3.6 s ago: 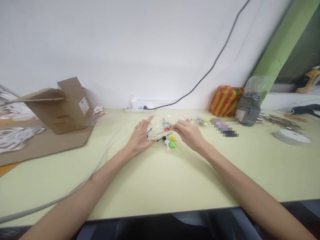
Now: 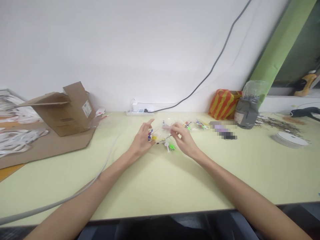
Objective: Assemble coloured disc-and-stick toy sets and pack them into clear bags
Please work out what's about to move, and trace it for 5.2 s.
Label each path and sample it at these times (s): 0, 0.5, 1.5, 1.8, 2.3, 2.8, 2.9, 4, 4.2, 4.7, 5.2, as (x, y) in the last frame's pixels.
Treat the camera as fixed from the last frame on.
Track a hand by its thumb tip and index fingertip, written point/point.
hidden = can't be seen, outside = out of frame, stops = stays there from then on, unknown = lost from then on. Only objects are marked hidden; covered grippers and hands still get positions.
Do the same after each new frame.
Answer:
clear plastic bag: (157, 132) (151, 128) (153, 130) (155, 132) (158, 135) (158, 133) (158, 132) (158, 136) stops
blue disc-and-stick toy: (150, 137) (142, 128) (145, 130) (148, 131) hidden hidden hidden (154, 140) (158, 138) hidden hidden
yellow disc-and-stick toy: (154, 138) (146, 134) (147, 136) (148, 137) (153, 143) (153, 138) (152, 137) (151, 135) (151, 136) (152, 133) (150, 131)
black disc-and-stick toy: (164, 139) (164, 139) (173, 122) (155, 136) (153, 137) (152, 134) (152, 131) (157, 136) (159, 134) (160, 134) (158, 137)
left hand: (152, 139)/(155, 120) (145, 134)/(146, 117) (147, 136)/(149, 122) (151, 138)/(154, 123) (158, 141)/(160, 125) (153, 140)/(157, 122) (155, 136)/(157, 123) (161, 145)/(162, 127) (161, 142)/(161, 128) (161, 136)/(163, 127) (159, 133)/(161, 128)
right hand: (172, 131)/(164, 131) (174, 137)/(169, 135) (183, 123)/(183, 125) (165, 135)/(166, 136) (163, 139)/(157, 139) (169, 136)/(165, 139) (167, 137)/(162, 136) (167, 135)/(170, 141) (165, 134)/(166, 138) (162, 140)/(162, 143) (167, 138)/(167, 142)

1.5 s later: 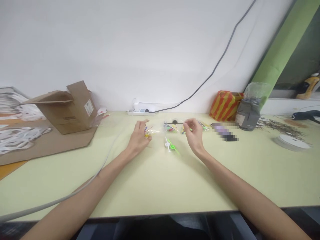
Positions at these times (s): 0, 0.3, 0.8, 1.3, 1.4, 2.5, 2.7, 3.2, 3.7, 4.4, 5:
clear plastic bag: (154, 130) (156, 131) (159, 135) (159, 133) (159, 132) (159, 136) (159, 137) (158, 138) (158, 137) (158, 137) (156, 135)
blue disc-and-stick toy: (146, 129) (149, 131) hidden hidden hidden (155, 140) (159, 138) hidden hidden (152, 143) (149, 142)
yellow disc-and-stick toy: (147, 136) (149, 137) (154, 142) (154, 138) (153, 136) (152, 135) (152, 136) (153, 133) (151, 131) (149, 131) (146, 131)
black disc-and-stick toy: (174, 122) (156, 136) (154, 137) (153, 134) (154, 131) (158, 136) (160, 134) (162, 134) (159, 136) (156, 137) (152, 137)
left hand: (148, 136)/(150, 122) (152, 137)/(155, 123) (158, 141)/(161, 125) (154, 139)/(158, 122) (156, 136)/(159, 123) (162, 145)/(163, 127) (162, 142)/(162, 128) (162, 135)/(164, 127) (160, 133)/(162, 128) (160, 133)/(159, 128) (157, 130)/(156, 126)
right hand: (184, 123)/(184, 125) (166, 134)/(167, 136) (164, 139)/(158, 139) (170, 136)/(166, 139) (168, 137)/(163, 136) (168, 135)/(171, 141) (166, 134)/(167, 138) (163, 140)/(163, 143) (167, 138)/(167, 142) (168, 135)/(168, 139) (171, 134)/(171, 138)

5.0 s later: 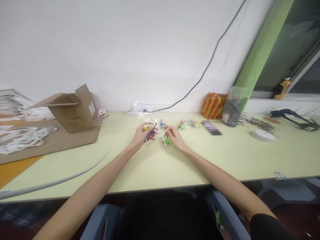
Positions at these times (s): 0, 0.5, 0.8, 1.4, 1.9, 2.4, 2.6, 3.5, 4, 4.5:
blue disc-and-stick toy: (148, 137) (151, 138) (151, 139) (151, 140) (151, 138) (151, 138) (151, 138) (149, 138) (156, 135) (157, 134)
red disc-and-stick toy: (153, 135) (156, 137) (154, 140) (155, 140) (155, 136) (156, 137) (155, 138) (154, 136) (161, 134) (163, 132)
yellow disc-and-stick toy: (146, 128) (149, 130) (150, 132) (150, 132) (148, 130) (149, 130) (149, 130) (145, 127) (150, 135) (153, 134)
black disc-and-stick toy: (150, 133) (154, 133) (155, 136) (155, 136) (153, 134) (154, 135) (153, 136) (151, 134) (159, 133) (160, 132)
left hand: (155, 127)/(153, 124) (158, 131)/(157, 126) (159, 131)/(157, 127) (159, 130)/(157, 127) (157, 128)/(154, 125) (158, 129)/(155, 125) (159, 130)/(156, 126) (155, 127)/(150, 126) (145, 120)/(144, 121) (143, 119)/(146, 119)
right hand: (166, 130)/(166, 134) (163, 132)/(164, 135) (163, 131)/(164, 133) (165, 130)/(166, 135) (162, 135)/(166, 137) (163, 133)/(164, 136) (162, 134)/(164, 136) (161, 135)/(163, 138) (167, 129)/(169, 132) (170, 130)/(173, 131)

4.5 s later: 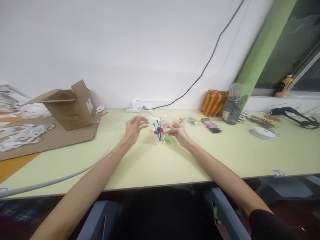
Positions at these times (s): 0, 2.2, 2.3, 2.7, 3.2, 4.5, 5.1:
clear plastic bag: (158, 130) (147, 124) (147, 124) (146, 124) (150, 126) (155, 128) (157, 128)
blue disc-and-stick toy: (156, 132) (147, 128) (147, 128) hidden hidden (148, 130) (149, 132)
red disc-and-stick toy: (162, 129) (151, 126) (151, 127) (150, 126) hidden hidden hidden
yellow disc-and-stick toy: (151, 132) (143, 125) (143, 126) (143, 127) (148, 131) (152, 132) (152, 132)
green disc-and-stick toy: (167, 139) (167, 139) (167, 139) (167, 139) (173, 125) (161, 129) (157, 128)
left hand: (141, 116)/(144, 117) (155, 132)/(149, 118) (155, 132)/(150, 118) (154, 131)/(150, 120) (148, 134)/(152, 122) (150, 132)/(154, 122) (158, 133)/(157, 125)

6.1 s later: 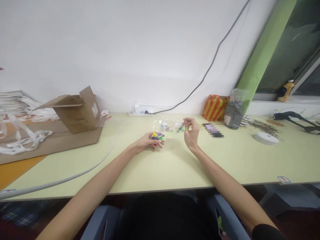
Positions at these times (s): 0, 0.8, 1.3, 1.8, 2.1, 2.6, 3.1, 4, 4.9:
clear plastic bag: (158, 133) (161, 143) (161, 142) (162, 141) (162, 141) (162, 143) (163, 143) (163, 143) (162, 147)
blue disc-and-stick toy: (154, 138) hidden hidden (157, 148) (158, 148) (159, 149) (160, 151) (161, 150) (159, 153)
red disc-and-stick toy: hidden (158, 152) (158, 150) (164, 147) (164, 149) (163, 150) (164, 152) (165, 152) (164, 155)
yellow disc-and-stick toy: (154, 135) (158, 142) (158, 142) (161, 141) (161, 141) (161, 144) (161, 145) stops
green disc-and-stick toy: (160, 138) (164, 147) (165, 146) (166, 142) (166, 141) (166, 144) (166, 144) (166, 145) (166, 148)
white disc-and-stick toy: (177, 125) (164, 134) (157, 139) (157, 140) (157, 141) (157, 143) (157, 144) (158, 145) (155, 148)
left hand: (161, 142)/(163, 138) (162, 150)/(167, 145) (162, 146)/(166, 140) (162, 135)/(166, 133) (159, 132)/(163, 135) (156, 129)/(157, 128) (156, 128)/(156, 129) (154, 129)/(157, 129) (160, 132)/(160, 129)
right hand: (188, 122)/(184, 120) (170, 128)/(172, 127) (177, 124)/(170, 132) (167, 131)/(168, 135) (171, 128)/(170, 133) (171, 130)/(169, 129) (173, 128)/(171, 125) (174, 129)/(172, 129) (172, 128)/(169, 133)

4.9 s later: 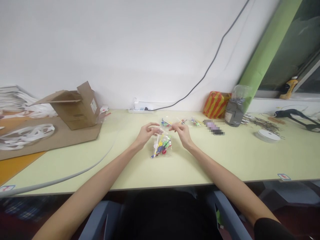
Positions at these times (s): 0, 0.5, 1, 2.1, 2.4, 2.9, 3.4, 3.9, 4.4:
clear plastic bag: (162, 144) (162, 145) (163, 146) (163, 147) (162, 145) (162, 143) (163, 144) (163, 143) (148, 131)
blue disc-and-stick toy: (159, 150) (160, 151) (160, 152) (160, 153) (159, 152) (160, 150) (160, 150) (160, 150) (147, 136)
red disc-and-stick toy: (164, 152) (164, 153) (164, 154) (164, 154) (164, 153) (165, 152) (165, 152) (165, 151) (151, 136)
yellow disc-and-stick toy: (161, 143) (160, 145) (161, 146) (160, 146) (160, 145) (161, 144) (161, 144) (161, 144) (147, 131)
green disc-and-stick toy: (166, 145) (167, 146) (167, 146) (167, 147) (166, 145) (166, 143) (167, 144) (166, 143) (151, 131)
white disc-and-stick toy: (155, 145) (156, 147) (156, 147) (156, 148) (156, 147) (156, 146) (156, 146) (156, 145) (143, 134)
left hand: (160, 129)/(160, 126) (159, 126)/(160, 129) (161, 130)/(160, 129) (162, 132)/(162, 132) (161, 130)/(162, 132) (159, 129)/(160, 132) (159, 129)/(160, 132) (159, 129)/(160, 132) (143, 122)/(142, 123)
right hand: (173, 124)/(169, 130) (173, 125)/(171, 133) (174, 124)/(173, 127) (166, 131)/(166, 133) (168, 130)/(167, 132) (171, 128)/(170, 130) (172, 127)/(172, 131) (172, 127)/(171, 130) (171, 133)/(167, 133)

